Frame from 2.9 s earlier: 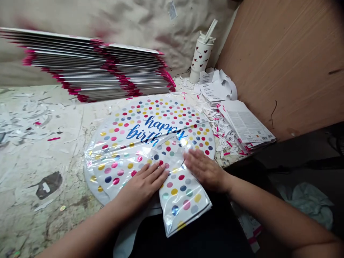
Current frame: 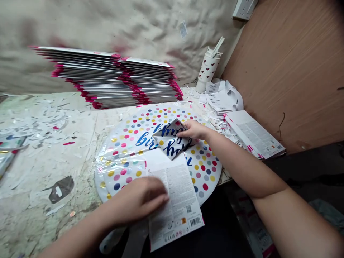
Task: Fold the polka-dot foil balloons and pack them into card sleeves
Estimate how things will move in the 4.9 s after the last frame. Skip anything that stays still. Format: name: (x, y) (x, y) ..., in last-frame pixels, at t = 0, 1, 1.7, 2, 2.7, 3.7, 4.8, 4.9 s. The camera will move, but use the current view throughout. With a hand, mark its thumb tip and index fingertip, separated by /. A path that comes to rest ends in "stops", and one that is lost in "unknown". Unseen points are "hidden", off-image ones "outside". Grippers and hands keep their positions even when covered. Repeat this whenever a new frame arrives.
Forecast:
polka-dot foil balloon: (173, 138) (166, 158) hidden hidden hidden hidden hidden hidden
white and pink card sleeve: (173, 197) (173, 205) (164, 190) (162, 198) (172, 195) (159, 177) (158, 160) (157, 157)
left hand: (167, 191)/(165, 192) (170, 175)/(169, 180) (154, 172)/(131, 147) (154, 184)/(147, 160) (159, 189)/(157, 213) (146, 184)/(145, 198) (159, 200)/(163, 192) (158, 191)/(162, 184)
right hand: (177, 137)/(178, 135) (157, 154)/(164, 149) (178, 163)/(170, 151) (171, 170)/(168, 154) (163, 180)/(162, 183) (215, 154)/(202, 147) (176, 188)/(178, 186) (175, 179)/(175, 174)

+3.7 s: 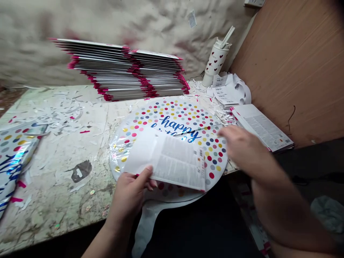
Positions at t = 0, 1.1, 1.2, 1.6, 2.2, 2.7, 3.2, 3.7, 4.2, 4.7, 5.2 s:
white and pink card sleeve: (169, 161) (166, 148) (165, 145) (166, 144) (166, 148) (167, 143) (204, 141) (101, 24) (94, 39) stops
polka-dot foil balloon: (172, 133) (172, 133) (172, 133) (172, 133) (172, 133) (172, 133) (172, 133) (172, 133) (172, 133) (172, 133) (176, 139)
left hand: (157, 167)/(156, 180) (168, 183)/(171, 177) (167, 175)/(171, 170) (151, 185)/(155, 176) (158, 167)/(156, 167) (158, 167)/(159, 171) (162, 154)/(161, 126) (85, 48)/(86, 31) unknown
right hand: (222, 141)/(210, 135) (183, 174)/(185, 173) (182, 166)/(182, 162) (176, 168)/(167, 161) (170, 177)/(164, 170) (160, 175)/(155, 163) (216, 136)/(214, 119) (205, 120)/(203, 112) (205, 184)/(194, 167) (204, 189)/(191, 184) (205, 147)/(211, 135)

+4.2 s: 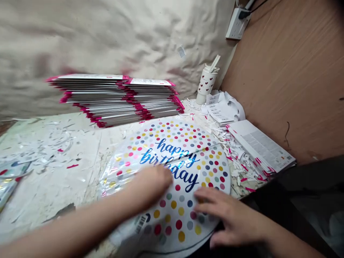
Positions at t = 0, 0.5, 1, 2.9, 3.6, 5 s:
polka-dot foil balloon: (169, 165) (169, 165) (169, 170) (162, 147) (168, 149) (156, 155)
right hand: (212, 224)/(198, 202) (211, 232)/(195, 227) (207, 174)/(212, 158) (204, 136)/(207, 140) (203, 137)/(210, 135) (129, 189)/(111, 172)

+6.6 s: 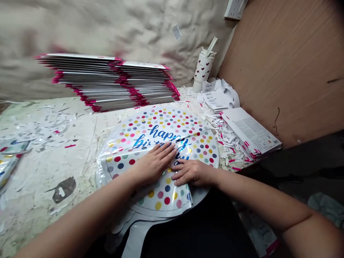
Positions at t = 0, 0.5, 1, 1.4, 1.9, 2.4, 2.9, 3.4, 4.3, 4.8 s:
polka-dot foil balloon: (153, 176) (154, 165) (151, 165) (149, 165) (184, 190) (182, 161) (175, 160) (168, 160) (129, 178) (159, 195)
white and pink card sleeve: (250, 130) (250, 130) (250, 130) (250, 130) (250, 130) (250, 130) (250, 130) (250, 130) (243, 125) (176, 168)
left hand: (166, 165)/(176, 154) (136, 167)/(142, 152) (162, 200)/(163, 174) (161, 190)/(158, 172) (167, 194)/(182, 184) (173, 162)/(168, 170) (162, 161)/(160, 159) (164, 157)/(161, 148) (123, 173)/(124, 162) (140, 190)/(149, 178)
right hand: (184, 181)/(177, 187) (178, 148)/(183, 155) (171, 153)/(174, 145) (175, 177)/(169, 176) (193, 187)/(181, 187) (193, 147)/(192, 150) (176, 167)/(174, 150) (240, 135)/(250, 128) (239, 128)/(241, 122) (177, 197)/(160, 164)

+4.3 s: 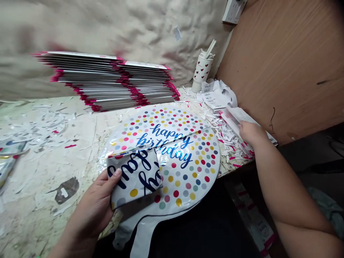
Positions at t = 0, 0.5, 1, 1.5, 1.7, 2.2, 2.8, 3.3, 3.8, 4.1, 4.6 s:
polka-dot foil balloon: (134, 176) (167, 190) (173, 136) (172, 144) (173, 148) (163, 155) (180, 166) (168, 148) (163, 159) (166, 166) hidden
white and pink card sleeve: (242, 123) (183, 163) (181, 190) (177, 201) (179, 198) (176, 202) (181, 206) (169, 157) (162, 158) (166, 156) (175, 181)
left hand: (129, 170)/(129, 160) (149, 186)/(157, 174) (176, 208)/(182, 202) (176, 167)/(168, 171) (177, 170)/(171, 174) (170, 172)/(170, 175) (173, 177)/(175, 179) (152, 168)/(130, 144) (163, 182)/(148, 149) (165, 183)/(157, 163) (156, 172)/(156, 187)
right hand: (239, 126)/(240, 120) (185, 191)/(167, 160) (176, 137)/(175, 133) (177, 144)/(178, 142) (179, 148)/(175, 145) (168, 154)/(166, 151) (176, 165)/(172, 168) (182, 158)/(174, 149) (178, 183)/(167, 152) (183, 178)/(175, 149) (175, 145)/(173, 150)

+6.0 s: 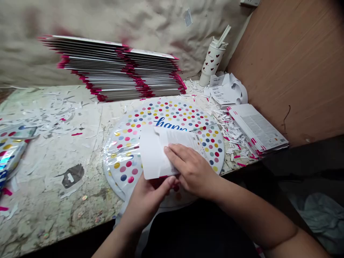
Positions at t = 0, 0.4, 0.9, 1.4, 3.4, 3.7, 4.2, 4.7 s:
white and pink card sleeve: (169, 150) (168, 154) (173, 149) (170, 149) hidden (184, 120) (72, 28) (81, 35)
left hand: (166, 175)/(164, 166) (156, 188)/(169, 178) (169, 183)/(173, 179) (169, 181)/(173, 166) unknown
right hand: (181, 170)/(172, 148) (188, 174)/(178, 171) (187, 177)/(188, 179) (186, 173)/(177, 162) (207, 158)/(210, 150) (203, 127)/(196, 119) (203, 134)/(200, 129) (192, 197)/(177, 187)

